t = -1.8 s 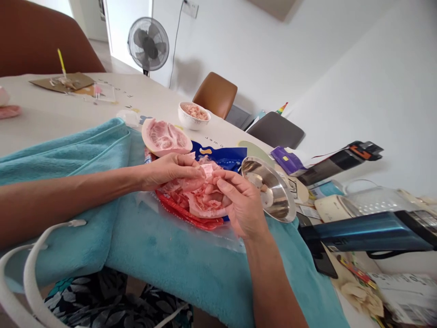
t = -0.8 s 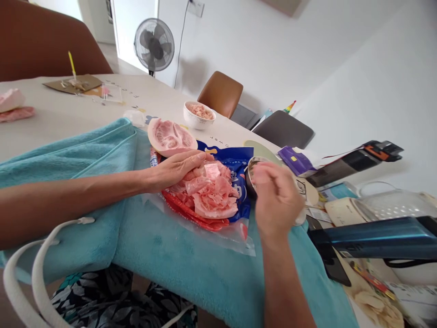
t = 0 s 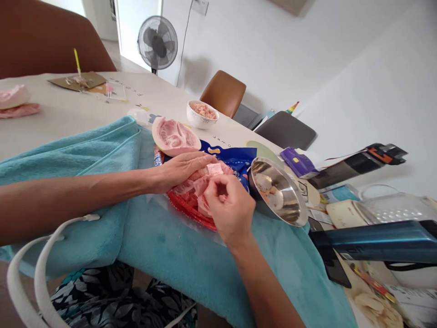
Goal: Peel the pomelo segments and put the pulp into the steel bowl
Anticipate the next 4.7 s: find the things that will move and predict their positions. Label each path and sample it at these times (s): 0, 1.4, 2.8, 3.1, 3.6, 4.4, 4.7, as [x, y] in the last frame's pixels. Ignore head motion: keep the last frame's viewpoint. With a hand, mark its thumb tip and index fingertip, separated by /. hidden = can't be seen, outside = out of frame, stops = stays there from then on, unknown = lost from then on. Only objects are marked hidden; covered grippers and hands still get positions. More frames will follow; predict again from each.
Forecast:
pink pomelo segment: hidden [209, 175] [220, 176] [219, 175] [223, 174] [218, 173] [217, 179]
left hand: [212, 156]/[220, 164] [213, 169]/[220, 153] [217, 180]/[218, 181] [216, 181]/[215, 181] [222, 184]/[219, 185] [221, 184]/[212, 184] [214, 185]/[207, 188]
right hand: [215, 181]/[208, 184] [206, 178]/[207, 189] [224, 179]/[225, 174] [225, 178]/[227, 184] [231, 176]/[229, 183] [222, 180]/[224, 181] [222, 186]/[224, 188]

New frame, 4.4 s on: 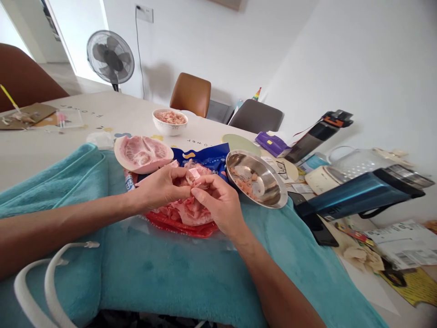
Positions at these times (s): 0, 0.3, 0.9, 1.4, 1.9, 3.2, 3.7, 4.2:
left hand: [195, 191]/[188, 193] [189, 194]/[182, 198] [198, 187]/[185, 191] [194, 183]/[185, 184] [193, 180]/[186, 181] [199, 194]/[193, 196] [200, 188]/[188, 194] [197, 187]/[186, 194]
right hand: [193, 188]/[196, 188] [196, 193]/[199, 194] [201, 191]/[205, 196] [207, 182]/[210, 192] [270, 163]/[267, 162] [201, 190]/[196, 195] [197, 184]/[196, 187] [200, 188]/[191, 188]

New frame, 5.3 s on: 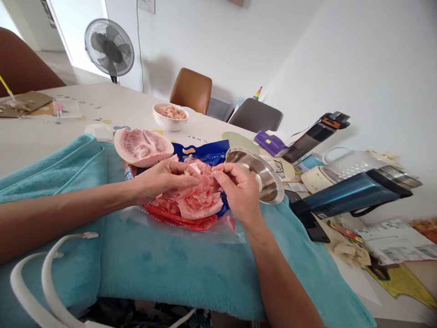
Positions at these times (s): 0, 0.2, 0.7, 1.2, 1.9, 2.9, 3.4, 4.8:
pink pomelo segment: [192, 172] [188, 172] [187, 177] [186, 177] [189, 181] [190, 185] [195, 185] [189, 177]
left hand: [203, 181]/[196, 185] [202, 179]/[200, 181] [193, 186]/[190, 187] [194, 193]/[199, 184] [193, 195]/[201, 159] [191, 191]/[205, 164] [194, 190]/[204, 165] [200, 181]/[205, 171]
right hand: [215, 171]/[212, 172] [209, 174]/[205, 177] [200, 185]/[197, 191] [257, 161]/[254, 158] [204, 182]/[204, 172] [196, 181]/[199, 185] [201, 181]/[202, 183] [191, 189]/[195, 187]

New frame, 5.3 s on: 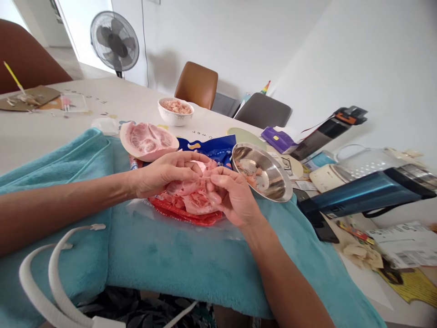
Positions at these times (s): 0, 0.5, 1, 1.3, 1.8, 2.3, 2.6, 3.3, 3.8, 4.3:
pink pomelo segment: [200, 174] [194, 169] [192, 173] [195, 178] [198, 177] [205, 172] [207, 170] [203, 168] [202, 164] [195, 170]
left hand: [202, 176]/[212, 162] [201, 168]/[210, 164] [195, 188]/[216, 147] [197, 190]/[219, 142] [201, 189]/[219, 148] [200, 183]/[203, 182] [206, 181]/[205, 182] [208, 178]/[200, 175] [203, 173]/[198, 173] [193, 178]/[191, 179]
right hand: [211, 176]/[216, 183] [274, 156]/[271, 162] [223, 168]/[220, 159] [200, 181]/[206, 162] [206, 182]/[206, 180] [214, 181]/[208, 184] [212, 181]/[211, 183] [207, 173]/[208, 182] [209, 173]/[204, 171] [198, 172]/[201, 177]

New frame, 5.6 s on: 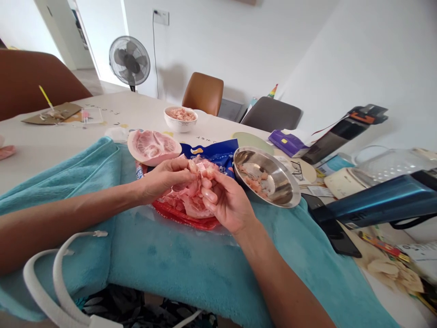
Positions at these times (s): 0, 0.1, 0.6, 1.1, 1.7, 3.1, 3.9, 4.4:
pink pomelo segment: [194, 169] [193, 167] [192, 167] [184, 166] [190, 171] [193, 172] [188, 167] [189, 170]
left hand: [201, 175]/[192, 181] [201, 174]/[189, 180] [201, 172]/[186, 180] [197, 174]/[181, 181] [200, 178]/[194, 187] [192, 183]/[194, 187] [192, 177]/[193, 165] [188, 175]/[192, 181]

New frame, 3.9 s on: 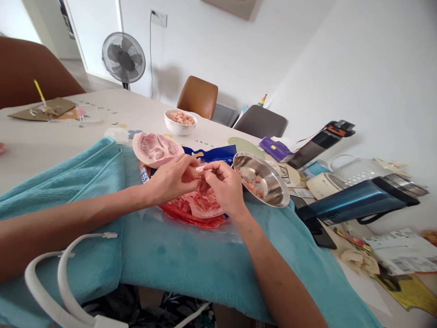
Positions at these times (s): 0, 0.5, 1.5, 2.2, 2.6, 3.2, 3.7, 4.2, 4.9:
left hand: [199, 180]/[199, 169] [199, 178]/[202, 184] [200, 180]/[198, 186] [200, 178]/[197, 177] [202, 172]/[204, 169] [198, 184]/[193, 183] [200, 178]/[193, 178] [199, 170]/[191, 176] [200, 170]/[196, 173]
right hand: [204, 173]/[204, 172] [204, 173]/[204, 173] [200, 179]/[201, 179] [210, 173]/[209, 172] [209, 175]/[209, 174] [200, 180]/[201, 181] [201, 180]/[201, 181] [205, 177]/[205, 178] [201, 180]/[203, 183]

